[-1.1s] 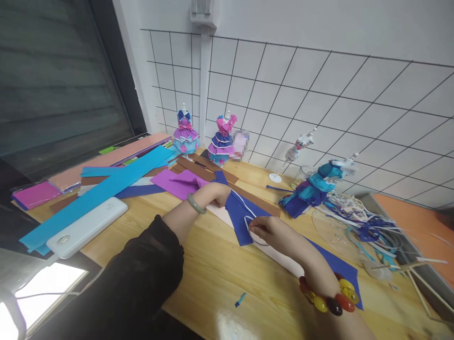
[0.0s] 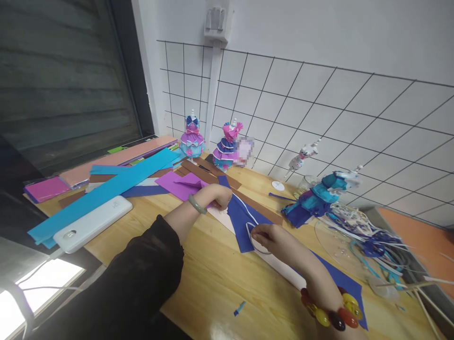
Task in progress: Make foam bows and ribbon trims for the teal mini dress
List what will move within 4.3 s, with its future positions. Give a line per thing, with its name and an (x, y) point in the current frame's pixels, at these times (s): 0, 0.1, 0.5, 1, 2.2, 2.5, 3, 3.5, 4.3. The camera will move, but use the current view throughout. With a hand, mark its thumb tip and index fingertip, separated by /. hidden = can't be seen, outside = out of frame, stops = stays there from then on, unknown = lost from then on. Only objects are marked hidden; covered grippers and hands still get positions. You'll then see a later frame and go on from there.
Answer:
small white foam flower: hidden hidden (225, 209) (228, 210) (253, 217) (254, 218) (272, 209) (306, 202) (331, 198)
left hand: (220, 209)/(222, 210) (220, 208)/(223, 209) (221, 209)/(223, 208) (223, 208)/(225, 208) (228, 209)/(225, 206) (226, 205)/(227, 206) (274, 204)/(270, 207) (306, 203)/(303, 210) (321, 200)/(319, 202)
right hand: (255, 235)/(254, 242) (255, 236)/(253, 242) (254, 236)/(254, 242) (254, 235)/(253, 242) (254, 218)/(256, 227) (255, 219)/(256, 225) (277, 208)/(274, 211) (313, 203)/(310, 205) (335, 202)/(337, 203)

